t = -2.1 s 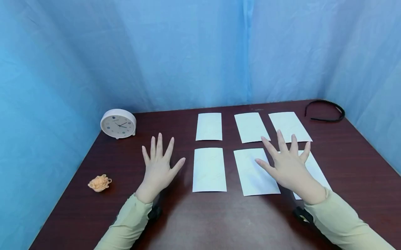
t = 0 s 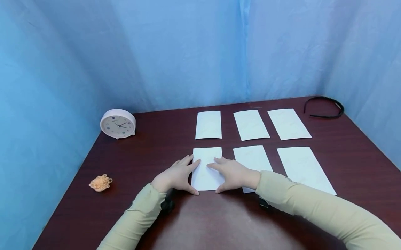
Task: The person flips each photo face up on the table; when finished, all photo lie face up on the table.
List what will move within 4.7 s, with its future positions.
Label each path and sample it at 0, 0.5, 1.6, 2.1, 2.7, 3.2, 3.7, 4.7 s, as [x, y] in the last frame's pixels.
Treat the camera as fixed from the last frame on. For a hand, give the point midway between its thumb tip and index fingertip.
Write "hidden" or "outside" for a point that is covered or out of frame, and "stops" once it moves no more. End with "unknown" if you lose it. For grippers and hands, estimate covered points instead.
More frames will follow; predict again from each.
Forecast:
photo of sliced steak on a dark plate: [207, 169] [207, 168] [203, 149] [201, 146] [211, 125] [206, 122] [205, 127] [203, 154]
left hand: [203, 175] [203, 174] [193, 158] [192, 148] [186, 142] [191, 138] [189, 140] [183, 154]
right hand: [215, 177] [215, 178] [218, 147] [221, 147] [226, 135] [219, 135] [217, 138] [229, 129]

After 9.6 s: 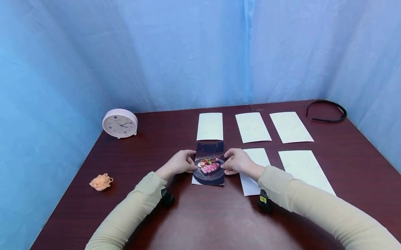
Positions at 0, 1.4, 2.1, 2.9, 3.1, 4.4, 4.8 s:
left hand: [200, 160] [200, 156] [212, 153] [247, 165] [252, 167] [249, 179] [250, 181]
right hand: [226, 162] [232, 155] [250, 152] [264, 162] [265, 164] [263, 179] [263, 181]

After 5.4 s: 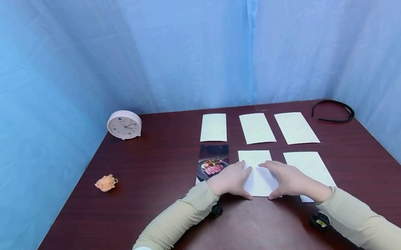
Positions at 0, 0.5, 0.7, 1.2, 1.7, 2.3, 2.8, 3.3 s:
photo of a road at sunset: [259, 173] [258, 173] [259, 174] [257, 172] [256, 166] [256, 153] [254, 154] [257, 135]
left hand: [254, 181] [254, 181] [255, 182] [248, 186] [252, 177] [244, 157] [237, 142] [233, 139]
right hand: [265, 181] [263, 181] [263, 182] [267, 185] [267, 172] [275, 153] [272, 147] [274, 135]

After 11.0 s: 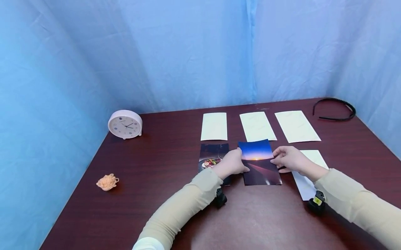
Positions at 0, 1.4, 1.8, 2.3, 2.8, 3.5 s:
left hand: [248, 158] [246, 166] [246, 167] [248, 158] [258, 156] [292, 167]
right hand: [273, 159] [273, 163] [273, 163] [279, 161] [307, 159] [324, 164]

